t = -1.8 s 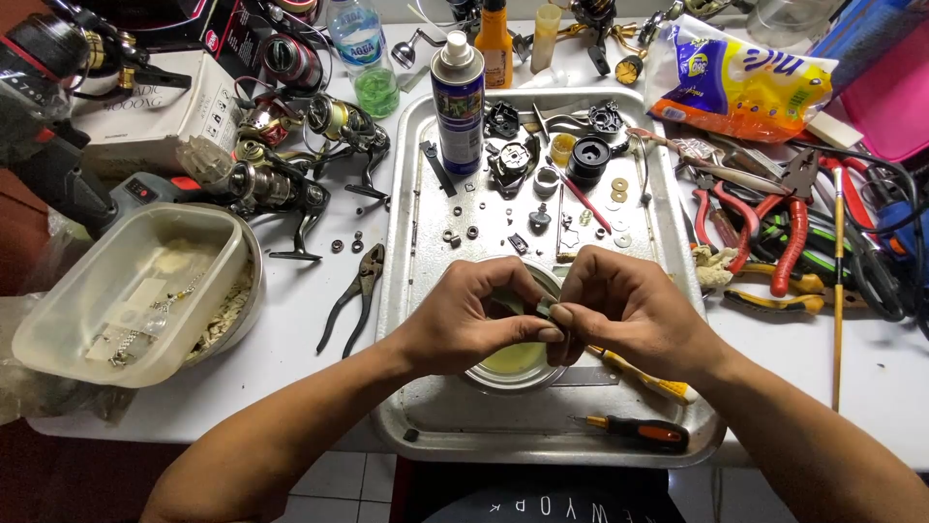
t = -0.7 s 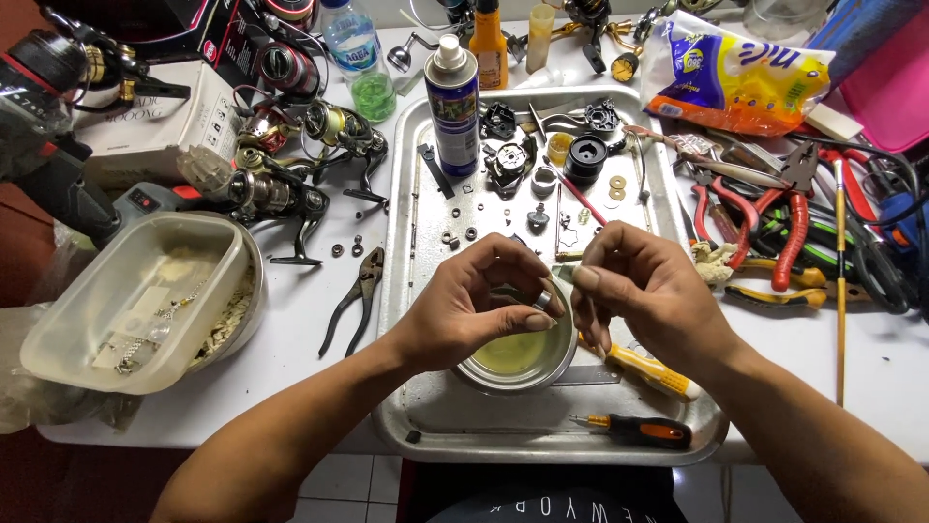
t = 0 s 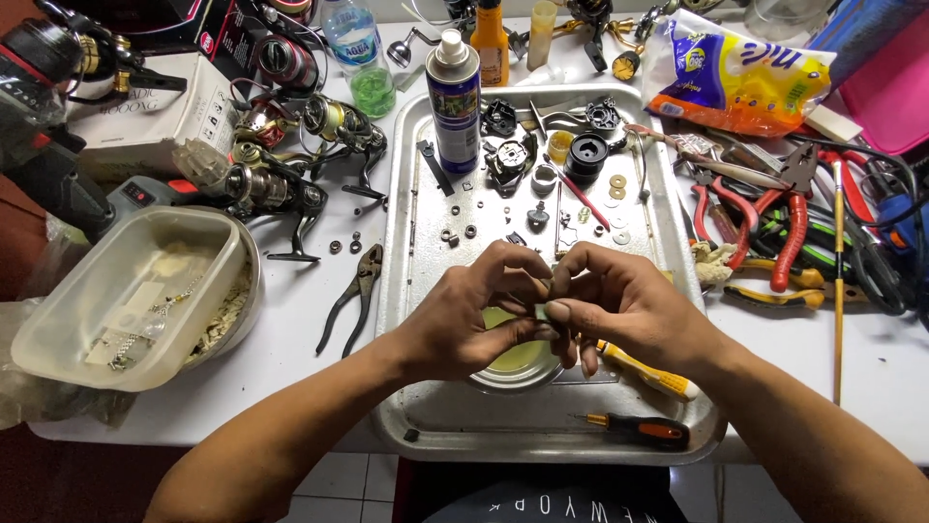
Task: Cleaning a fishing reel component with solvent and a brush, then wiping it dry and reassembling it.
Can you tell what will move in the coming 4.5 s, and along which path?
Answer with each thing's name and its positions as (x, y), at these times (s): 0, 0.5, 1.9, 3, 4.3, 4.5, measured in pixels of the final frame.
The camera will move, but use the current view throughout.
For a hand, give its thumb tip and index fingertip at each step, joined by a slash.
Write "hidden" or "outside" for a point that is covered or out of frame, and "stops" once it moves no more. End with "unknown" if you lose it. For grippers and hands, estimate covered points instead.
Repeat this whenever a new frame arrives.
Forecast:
grey-green sandpaper strip: (543, 311) (537, 312) (541, 309) hidden (571, 302) (571, 264)
left hand: (547, 327)/(547, 272) (549, 327)/(547, 270) (545, 309)/(561, 251) (542, 316)/(558, 279) (540, 331)/(539, 271) (538, 318)/(543, 264)
right hand: (553, 313)/(548, 303) (550, 314)/(548, 300) (553, 308)/(553, 292) (553, 325)/(551, 296) (587, 305)/(582, 299) (582, 276)/(581, 266)

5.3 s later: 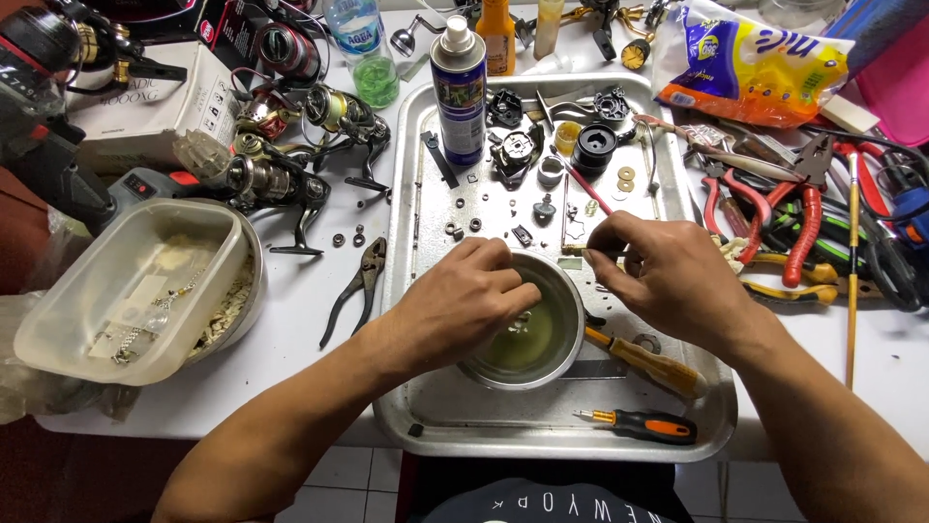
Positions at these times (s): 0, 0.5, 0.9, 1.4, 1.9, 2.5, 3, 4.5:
grey-green sandpaper strip: (578, 251) (592, 266) (593, 267) (593, 268) (593, 268) (612, 256) (631, 244) hidden
left hand: (525, 304)/(522, 300) (532, 322)/(514, 320) (516, 310)/(537, 310) (526, 319)/(525, 322) (517, 305)/(505, 316) (530, 335)/(519, 335) (522, 325)/(526, 329) (510, 325)/(512, 325)
right hand: (589, 254)/(591, 247) (601, 272)/(606, 262) (601, 274)/(606, 266) (599, 275)/(607, 267) (602, 273)/(609, 268) (623, 266)/(627, 255) (641, 253)/(647, 243) (618, 278)/(631, 271)

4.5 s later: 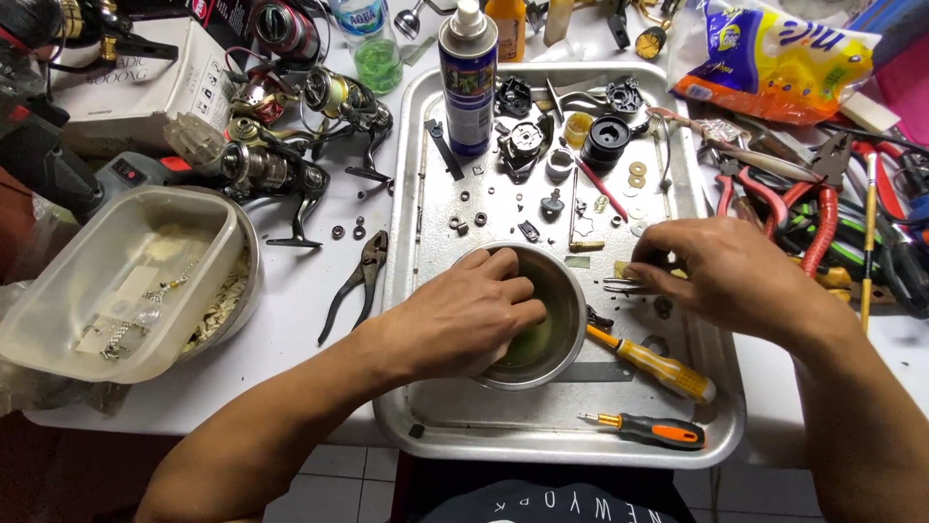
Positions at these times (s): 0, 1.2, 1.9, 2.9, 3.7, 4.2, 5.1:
small metal bearing: hidden hidden hidden (520, 265) (586, 235) (615, 222) (620, 246)
left hand: (517, 326)/(519, 325) (511, 332)/(512, 337) (515, 333)/(524, 324) (522, 278)/(515, 254) (511, 263)/(498, 256) (510, 269)/(497, 258) (505, 264)/(487, 253)
right hand: (629, 278)/(643, 271) (624, 301)/(649, 295) (628, 322)/(648, 307) (514, 292)/(527, 272) (539, 297)/(544, 264) (623, 241)/(626, 220) (641, 239)/(639, 215)

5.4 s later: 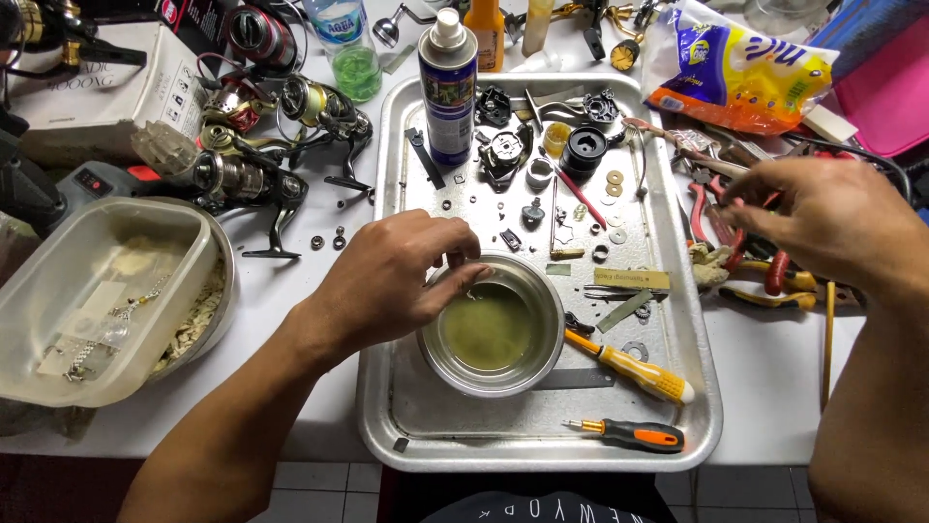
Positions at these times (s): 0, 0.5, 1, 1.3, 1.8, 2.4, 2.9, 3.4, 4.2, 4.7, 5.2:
round metal solvent bowl: (491, 325) (491, 325) (483, 330) (471, 352) (460, 383) stops
crumpled beige rag: (707, 266) (702, 267) (722, 197) (690, 208) (612, 220) (437, 223) (419, 225) (417, 215) (386, 208) (390, 216) (394, 230)
left hand: (485, 273)/(468, 265) (476, 274)/(470, 248) (463, 273)/(479, 255) (457, 289)/(473, 273) (450, 316)/(461, 303) (454, 241)/(424, 233) (442, 239)/(435, 213) (447, 227)/(450, 207) (397, 210)/(420, 207) (401, 218)/(416, 209) (416, 227)/(435, 211)
right hand: (729, 213)/(731, 208) (707, 268)/(715, 256) (729, 221)/(740, 189) (688, 233)/(699, 204) (622, 244)/(610, 224) (465, 229)/(460, 210) (469, 233)/(461, 208) (526, 194)/(518, 181) (618, 150)/(619, 135) (626, 143)/(629, 128) (586, 170)/(580, 114)

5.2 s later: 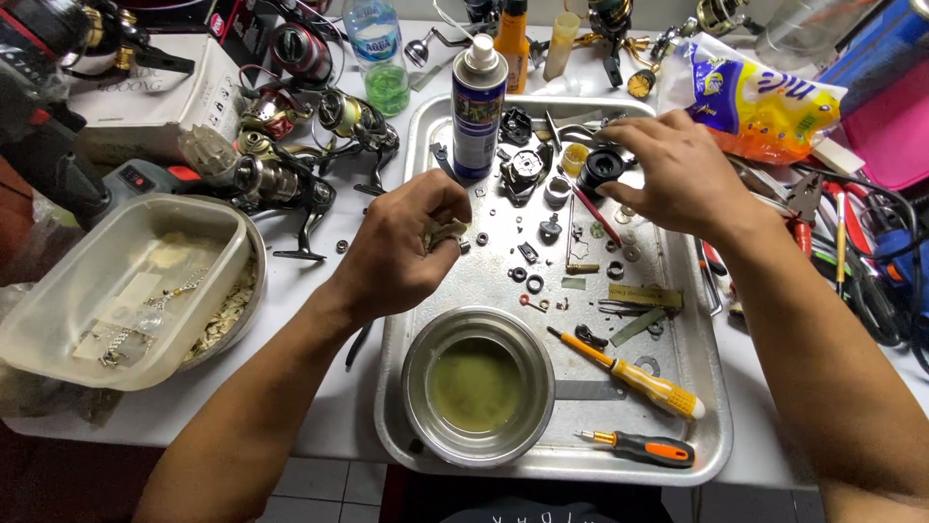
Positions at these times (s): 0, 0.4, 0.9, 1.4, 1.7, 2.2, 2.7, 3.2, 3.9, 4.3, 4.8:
crumpled beige rag: (441, 232) (431, 216) (492, 293) (501, 361) hidden hidden hidden hidden hidden hidden hidden
black reel spool: (602, 169) (609, 155) (562, 289) (568, 358) (572, 429) (565, 420) (560, 362) (559, 379) (552, 377) (558, 385) (538, 339)
left hand: (446, 235)/(467, 220) (428, 229)/(462, 206) (549, 320)/(554, 247) (569, 413)/(554, 322) (568, 491)/(559, 389) (551, 458)/(549, 381) (545, 388)/(551, 328) (556, 421)/(547, 348) (549, 412)/(515, 360) (543, 419)/(525, 363) (548, 399)/(548, 334)
right hand: (606, 189)/(602, 137) (609, 174)/(599, 131) (593, 274)/(548, 246) (592, 345)/(533, 336) (591, 413)/(567, 434) (570, 462)/(542, 406) (571, 412)/(583, 341) (563, 432)/(573, 352) (574, 402)/(575, 387) (595, 438)/(586, 423) (633, 306)/(652, 289)

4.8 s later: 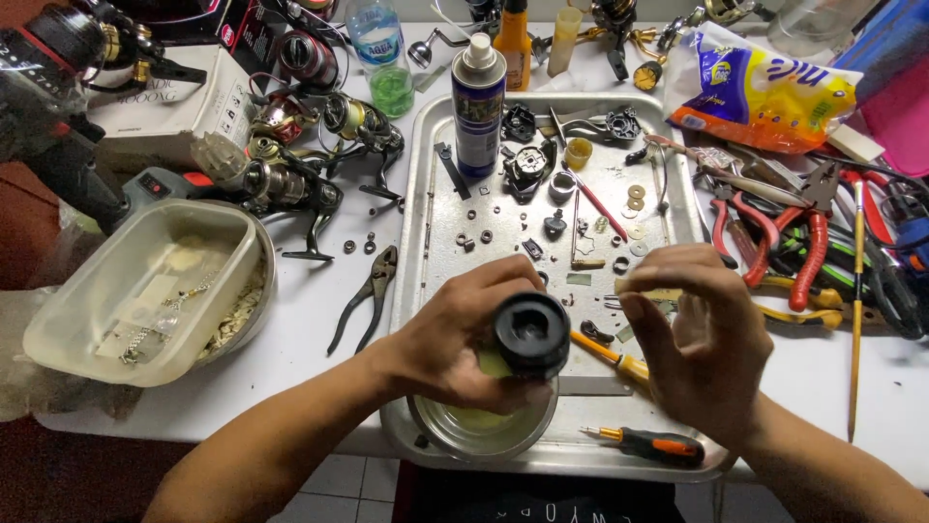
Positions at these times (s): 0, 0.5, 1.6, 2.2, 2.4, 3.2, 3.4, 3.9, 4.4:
crumpled beige rag: hidden hidden (418, 386) (390, 369) (386, 365) (388, 374) (393, 374) (403, 368) (431, 369)
black reel spool: (531, 333) (496, 277) (473, 382) (444, 361) (439, 359) (439, 354) (446, 357) (456, 352) (479, 352)
pink and white toothbrush: (708, 167) (708, 167) (700, 164) (561, 362) (556, 374) (539, 370) (542, 354) (528, 356) (541, 344)
left hand: (545, 393)/(546, 329) (496, 334)/(503, 283) (452, 417)/(469, 344) (435, 392)/(443, 329) (430, 389)/(438, 327) (453, 390)/(424, 337) (452, 399)/(429, 338) (466, 396)/(434, 338) (462, 382)/(493, 318)
right hand: (631, 299)/(649, 281) (573, 304)/(564, 270) (719, 185)/(726, 167) (621, 383)/(601, 355) (610, 390)/(580, 366) (593, 402)/(565, 387) (590, 378)/(568, 360) (565, 393)/(542, 366) (558, 343)/(558, 324)

